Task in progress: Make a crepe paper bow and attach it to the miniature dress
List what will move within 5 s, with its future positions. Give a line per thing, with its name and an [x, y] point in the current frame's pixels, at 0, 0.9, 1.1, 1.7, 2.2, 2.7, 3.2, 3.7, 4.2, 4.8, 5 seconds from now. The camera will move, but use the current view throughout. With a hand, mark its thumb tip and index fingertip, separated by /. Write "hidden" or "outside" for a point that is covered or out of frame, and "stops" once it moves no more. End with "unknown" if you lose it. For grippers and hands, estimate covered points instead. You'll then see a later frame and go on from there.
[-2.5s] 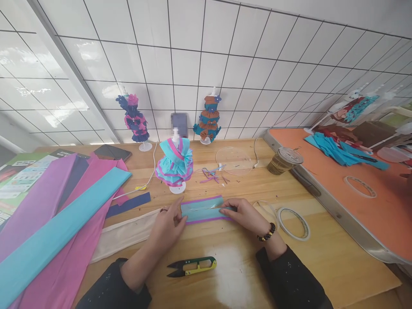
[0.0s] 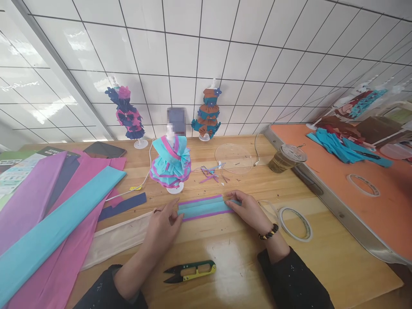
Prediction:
left hand: [181, 214]/[180, 199] [179, 211]/[181, 195] [179, 211]/[181, 195] [180, 210]/[180, 194] [190, 225]/[197, 217] [188, 223]/[195, 214] [186, 221]/[192, 213] [188, 221]/[190, 217] [169, 218]/[178, 207] [168, 215]/[175, 199] [168, 214]/[175, 198]
right hand: [229, 202]/[227, 198] [228, 201]/[225, 199] [228, 201]/[225, 199] [231, 199]/[229, 194] [203, 227]/[193, 217] [212, 225]/[210, 210] [216, 226]/[217, 210] [215, 224]/[215, 210] [190, 230]/[188, 218] [185, 238]/[185, 229] [199, 232]/[197, 221]

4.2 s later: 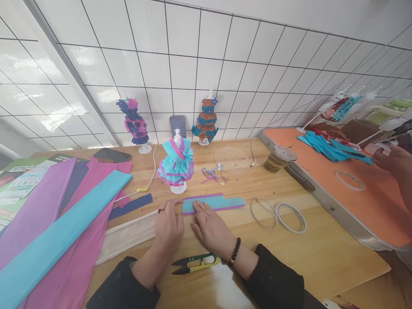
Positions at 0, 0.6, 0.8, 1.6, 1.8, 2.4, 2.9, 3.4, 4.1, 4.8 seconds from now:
turquoise crepe paper strip with purple edges: [210, 203] [210, 204] [210, 203] [209, 204] [208, 204] [206, 204] [209, 205] [210, 206] [208, 208] [209, 220]
left hand: [175, 214]/[183, 204] [173, 211]/[179, 197] [174, 211]/[179, 196] [186, 209]/[186, 193] [186, 208]/[187, 193] [191, 214]/[195, 200] [192, 217]/[198, 205] [193, 218]/[202, 208] [190, 216]/[195, 205] [185, 204]/[189, 199]
right hand: [195, 224]/[192, 215] [190, 231]/[189, 224] [203, 226]/[200, 217] [218, 219]/[218, 212] [228, 207]/[227, 204] [214, 206]/[209, 188] [218, 205]/[209, 191] [221, 202]/[211, 194] [224, 205]/[213, 195] [213, 228]/[206, 217]

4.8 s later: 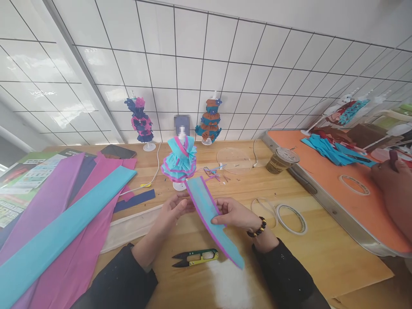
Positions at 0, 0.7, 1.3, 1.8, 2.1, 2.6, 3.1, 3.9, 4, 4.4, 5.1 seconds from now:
turquoise crepe paper strip with purple edges: [210, 215] [185, 235] [179, 237] [180, 241] stops
black and yellow thread snips: [196, 257] [197, 258] [224, 213] [214, 206] [208, 209] [202, 210] stops
left hand: [187, 200]/[191, 195] [188, 200]/[189, 198] [194, 206]/[194, 210] [196, 209]/[197, 218] [195, 211]/[197, 217] [197, 212]/[199, 219] [197, 213]/[198, 219] [198, 213]/[198, 219] [198, 214]/[197, 220] [198, 213]/[198, 220] [193, 209]/[190, 222]
right hand: [213, 223]/[207, 213] [204, 265]/[202, 252] [223, 216]/[222, 218] [212, 207]/[205, 202] [210, 207]/[199, 206] [205, 211]/[194, 210] [204, 210]/[193, 212] [204, 210]/[194, 214] [204, 210]/[195, 214] [204, 209]/[195, 216] [204, 209]/[198, 217]

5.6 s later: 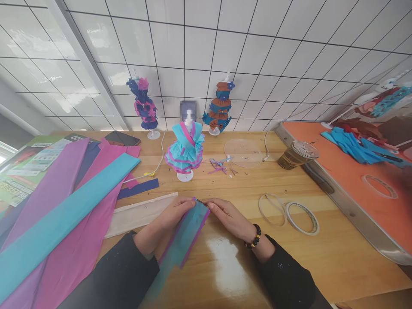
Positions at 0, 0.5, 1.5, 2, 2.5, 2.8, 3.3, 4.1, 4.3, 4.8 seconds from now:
turquoise crepe paper strip with purple edges: [183, 237] [184, 239] [185, 238] [184, 234] [191, 216] [192, 211] [195, 209] [194, 202] [194, 206] [191, 208]
black and yellow thread snips: [206, 204] [206, 205] [215, 192] [216, 198] [224, 190] [213, 199] [213, 200] [219, 197] stops
left hand: [197, 202]/[195, 214] [199, 206]/[191, 218] [199, 203]/[191, 216] [200, 200]/[206, 198] [202, 205]/[204, 208] [197, 197]/[201, 199] [198, 199]/[200, 194] [197, 199]/[196, 197] [198, 203]/[198, 198] [200, 210]/[207, 203]
right hand: [210, 203]/[201, 208] [209, 205]/[200, 211] [217, 193]/[209, 194] [207, 203]/[207, 189] [214, 196]/[211, 188] [201, 209]/[202, 192] [202, 214]/[203, 198] [210, 211]/[209, 193] [211, 212]/[209, 194] [212, 211]/[207, 191]

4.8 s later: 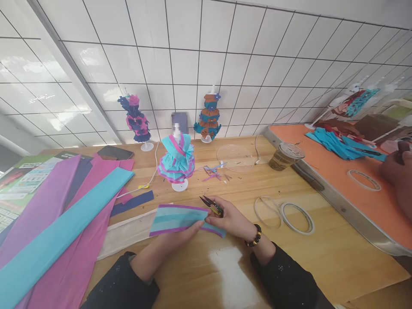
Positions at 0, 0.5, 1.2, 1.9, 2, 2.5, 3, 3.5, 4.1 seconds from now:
turquoise crepe paper strip with purple edges: [187, 219] [168, 207] [161, 209] [168, 215] [169, 216] [169, 216] [167, 216] stops
black and yellow thread snips: [213, 207] [218, 201] [212, 254] [210, 268] [203, 268] [187, 258] [186, 257] [188, 254] [194, 264]
left hand: [196, 220]/[203, 211] [187, 204]/[185, 218] [179, 203]/[180, 211] unknown
right hand: [207, 219]/[202, 199] [223, 190]/[216, 205] [199, 220]/[195, 234] [199, 217]/[195, 230] [199, 216]/[196, 230] [197, 214]/[195, 229] [197, 214]/[196, 228] [196, 213]/[196, 227] [198, 214]/[194, 230]

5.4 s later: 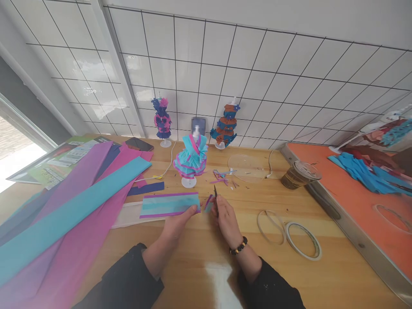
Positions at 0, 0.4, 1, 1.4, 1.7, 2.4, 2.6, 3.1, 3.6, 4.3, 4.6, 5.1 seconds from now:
turquoise crepe paper strip with purple edges: hidden [172, 206] [170, 204] [180, 207] [192, 216] [207, 225] [210, 237] [211, 229] [217, 220] [214, 204] [198, 207] [195, 207]
black and yellow thread snips: [216, 203] [244, 196] [253, 200] stops
small turquoise crepe paper scrap: [208, 204] [208, 204] [211, 207] [223, 197] stops
right hand: [219, 196]/[212, 204] [240, 197]/[246, 198] [218, 204]/[213, 195] [231, 195]/[229, 184] [206, 216]/[202, 216] [211, 215]/[207, 202] [213, 212]/[208, 205] [219, 202]/[218, 201] [230, 195]/[229, 194] [212, 224]/[208, 225] [198, 234]/[191, 236] [206, 238]/[201, 215]

